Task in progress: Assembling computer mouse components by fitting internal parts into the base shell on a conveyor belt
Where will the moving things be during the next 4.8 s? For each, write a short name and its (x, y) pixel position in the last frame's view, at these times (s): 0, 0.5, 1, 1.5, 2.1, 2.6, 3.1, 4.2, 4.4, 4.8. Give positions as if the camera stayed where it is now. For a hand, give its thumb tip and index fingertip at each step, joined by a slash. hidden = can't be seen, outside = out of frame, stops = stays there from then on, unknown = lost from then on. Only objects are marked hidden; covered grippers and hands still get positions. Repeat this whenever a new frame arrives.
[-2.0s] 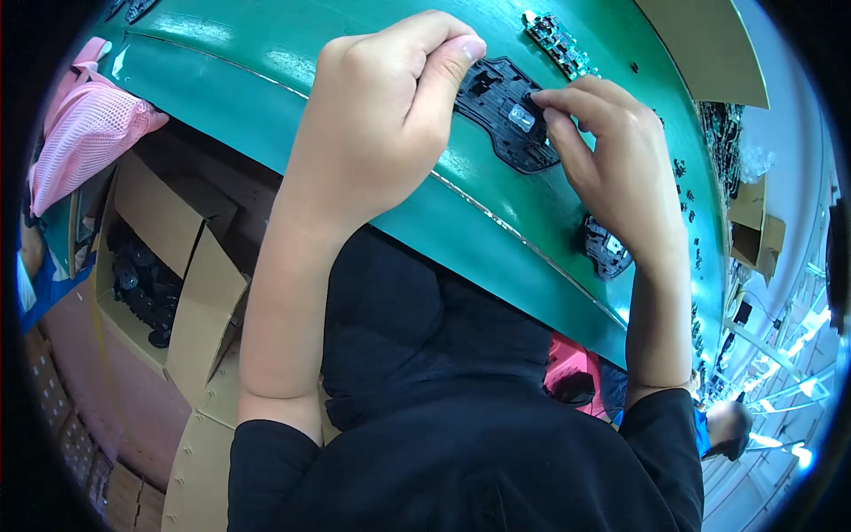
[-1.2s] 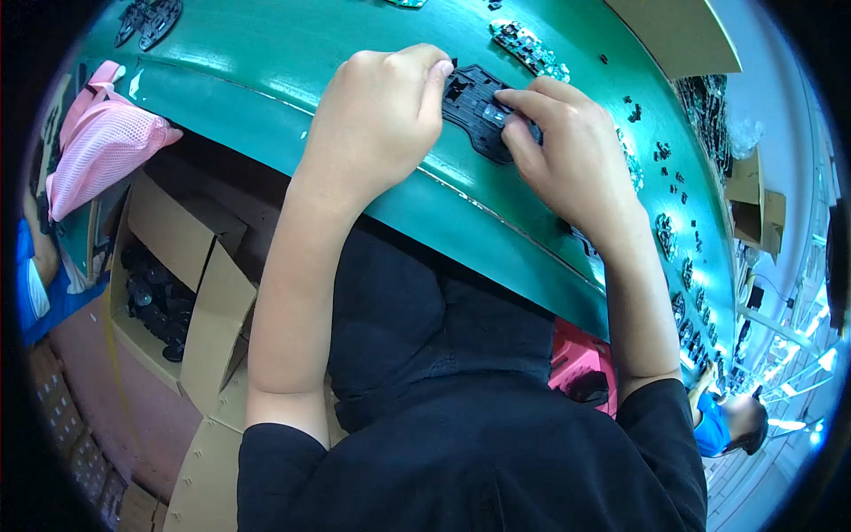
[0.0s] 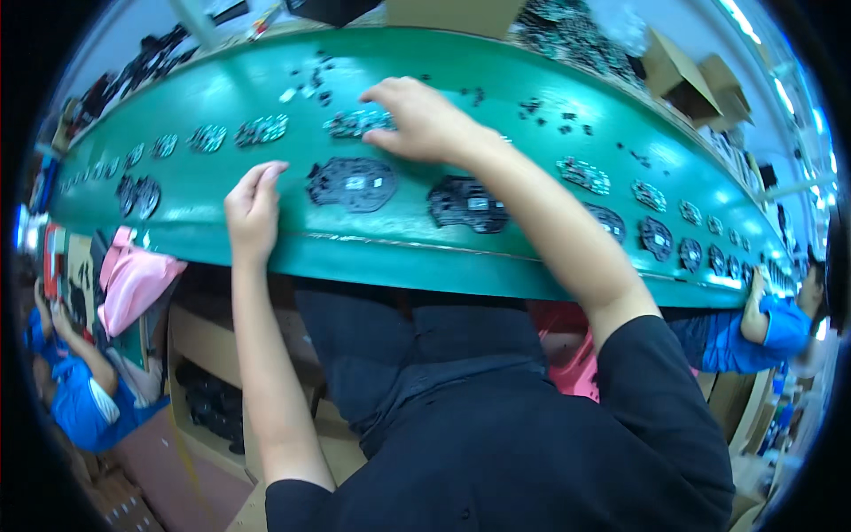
black mouse base shell: (148, 197) (148, 197) (148, 197) (148, 197) (148, 197) (148, 197) (148, 197) (152, 191) (166, 192) (224, 187)
bunch of small black plastic parts: (565, 122) (565, 122) (652, 159) (537, 106) (322, 79) (252, 99) stops
small black plastic switch piece: hidden hidden hidden hidden hidden hidden (554, 140) (445, 246) (428, 249) (389, 261)
left hand: (272, 170)/(286, 169) (258, 172)/(271, 169) (249, 175)/(261, 172) (262, 173)/(275, 171) (271, 175)/(284, 176) (259, 175)/(273, 173) (261, 177)/(273, 174) (160, 219)/(161, 217) (178, 213)/(179, 208) (243, 206)/(244, 195)
right hand: (378, 129)/(371, 100) (674, 177)/(673, 160) (647, 175)/(642, 157) (544, 132)/(537, 103) (344, 93)/(332, 73) (370, 24)/(346, 6) (563, 147)/(561, 140) (452, 258)/(436, 246) (432, 264)/(422, 249) (398, 270)/(392, 256)

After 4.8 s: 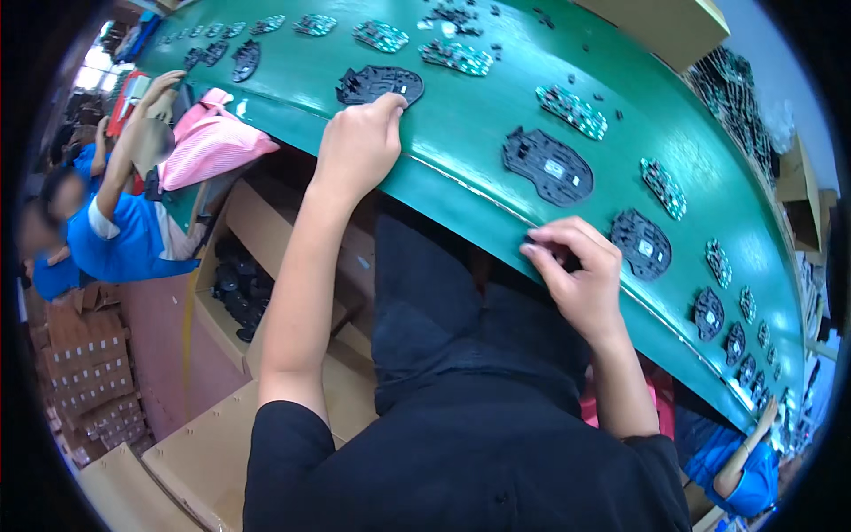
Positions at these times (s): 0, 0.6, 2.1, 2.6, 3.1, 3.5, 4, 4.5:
black mouse base shell: (382, 86) (427, 121) stops
small black plastic switch piece: (529, 239) (523, 242) (522, 240) (525, 235) (515, 242) (512, 236) (505, 151) (481, 107)
left hand: (391, 115)/(395, 105) (374, 68)/(387, 59) (342, 67)/(352, 62) unknown
right hand: (535, 252)/(537, 237) (534, 257)/(530, 238) (532, 246)/(533, 238) (534, 245)/(536, 237) (525, 253)/(520, 240) (527, 246)/(518, 219) (521, 166)/(510, 150) (496, 105)/(476, 89)

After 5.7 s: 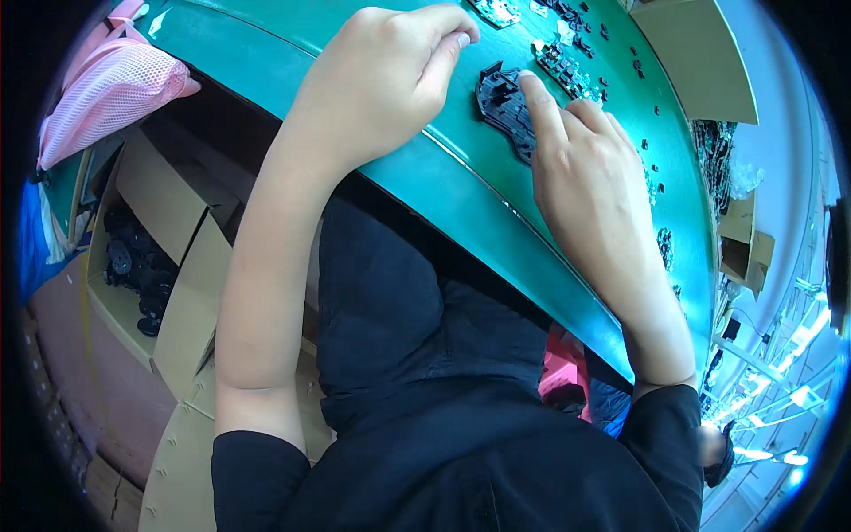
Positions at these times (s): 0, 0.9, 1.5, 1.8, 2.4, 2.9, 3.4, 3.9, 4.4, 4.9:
black mouse base shell: (508, 109) (543, 131) (591, 197) stops
black mouse base shell: outside outside outside outside outside outside (397, 17) (397, 17) (407, 25) (438, 45)
small black plastic switch piece: hidden hidden hidden (651, 185) (625, 227) (578, 288) (584, 284) (595, 299) (587, 291) (557, 126)
left hand: (457, 48)/(465, 47) (450, 37)/(462, 39) (414, 15)/(432, 17) (397, 8)/(412, 7) outside (290, 16)/(269, 28) outside outside outside outside
right hand: (552, 138)/(538, 86) (533, 161)/(576, 102) (660, 176)/(668, 155) (654, 200)/(653, 188) (643, 307)/(646, 301) (582, 299)/(589, 291) (575, 298)/(598, 280) (583, 311)/(611, 296) (578, 299)/(597, 288) (568, 149)/(566, 131)

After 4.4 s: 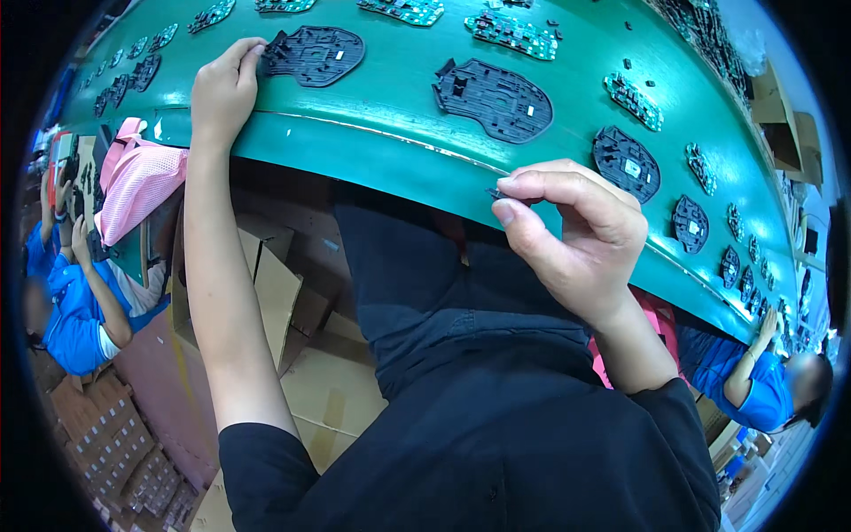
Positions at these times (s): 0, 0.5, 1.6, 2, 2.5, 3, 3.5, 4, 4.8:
black mouse base shell: (315, 55) (327, 59) (310, 67) (331, 60) (352, 55) (383, 65) stops
small black plastic switch piece: (499, 194) (411, 67) (369, 40) hidden hidden hidden hidden hidden hidden
left hand: (254, 50)/(260, 43) (274, 50)/(281, 38) (283, 46)/(281, 49) (290, 51)/(296, 43) (298, 60)/(305, 50) (265, 59)/(276, 55) (250, 58)/(264, 57) unknown
right hand: (500, 208)/(503, 186) (429, 78)/(420, 65) (373, 43)/(380, 36) (362, 63)/(375, 42) (483, 33)/(479, 22) (646, 93)/(640, 78) (579, 49)/(567, 25) (574, 43)/(563, 17) (643, 50)/(652, 33)

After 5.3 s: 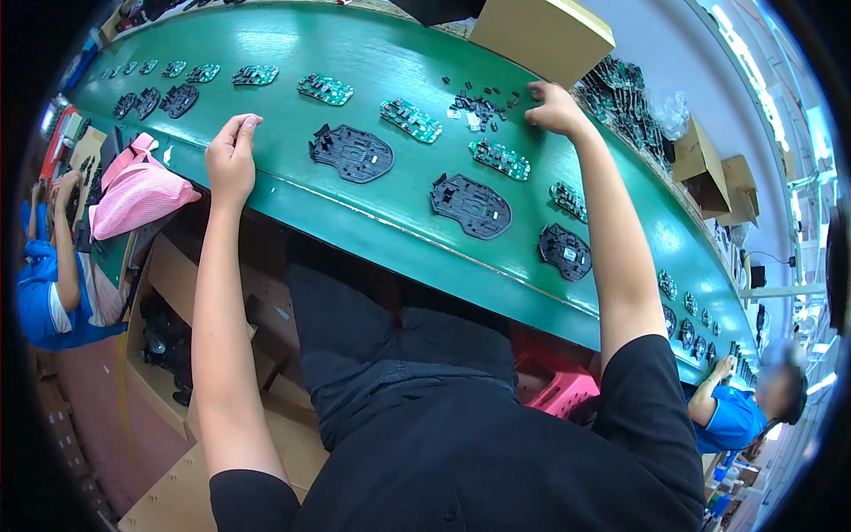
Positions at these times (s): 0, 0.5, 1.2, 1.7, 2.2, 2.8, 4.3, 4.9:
black mouse base shell: (179, 100) (179, 100) (179, 100) (179, 100) (179, 100) (179, 100) (264, 127) (270, 135)
bunch of small black plastic parts: (477, 108) (477, 108) (474, 106) (400, 73) (348, 58) stops
small clear plastic lens: hidden hidden hidden hidden hidden hidden (291, 196) (288, 151)
left hand: (249, 122)/(259, 125) (248, 121)/(257, 124) (243, 122)/(252, 126) (243, 130)/(253, 134) (245, 133)/(254, 136) (250, 123)/(258, 124) (235, 136)/(231, 136) (237, 125)/(238, 126)
right hand: (531, 112)/(524, 93) (533, 107)/(524, 91) (480, 129)/(472, 89) (392, 86)/(381, 54) (298, 28)/(296, 12) (395, 67)/(398, 66) (305, 163)/(293, 157) (297, 153)/(290, 149)

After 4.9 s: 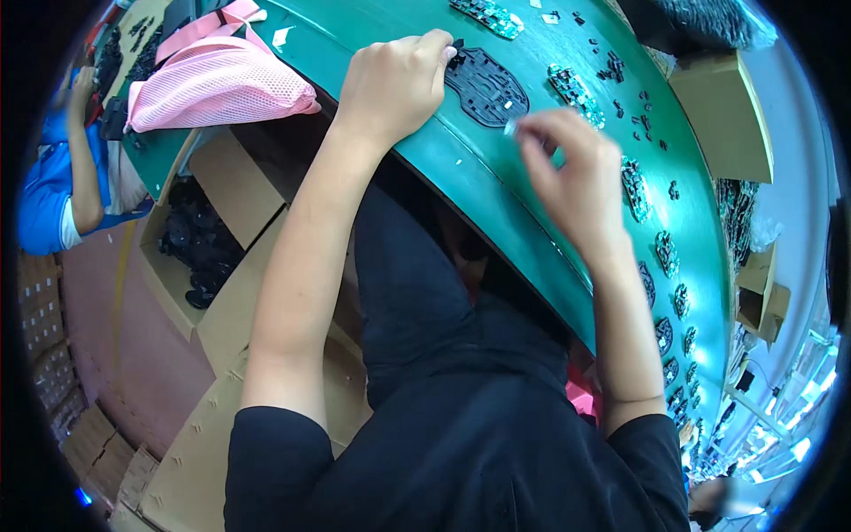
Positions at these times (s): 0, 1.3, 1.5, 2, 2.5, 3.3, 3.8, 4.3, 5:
black mouse base shell: (487, 88) (499, 99) (515, 111) (515, 111) (515, 111) (515, 111) (515, 111) (521, 125) (536, 133)
small black plastic switch piece: hidden (539, 157) (544, 153) (602, 281) (611, 302) (576, 285) (577, 137) (543, 123) hidden
small clear plastic lens: (512, 129) (523, 114) (523, 114) (523, 114) (523, 114) (523, 114) (523, 114) (523, 114) hidden
left hand: (442, 48)/(438, 47) (466, 55)/(463, 49) (476, 73)/(479, 61) (589, 282)/(599, 264) (589, 296)/(600, 282) (562, 277)/(590, 285) (496, 73)/(502, 74) (492, 87)/(506, 77) (499, 103)/(519, 89)
right hand: (528, 143)/(521, 132) (552, 165)/(549, 155) (558, 171)/(558, 160) (598, 292)/(615, 278) (602, 318)/(624, 307) (580, 302)/(585, 282) (585, 160)/(583, 151) (557, 134)/(553, 128) (567, 152)/(558, 135)

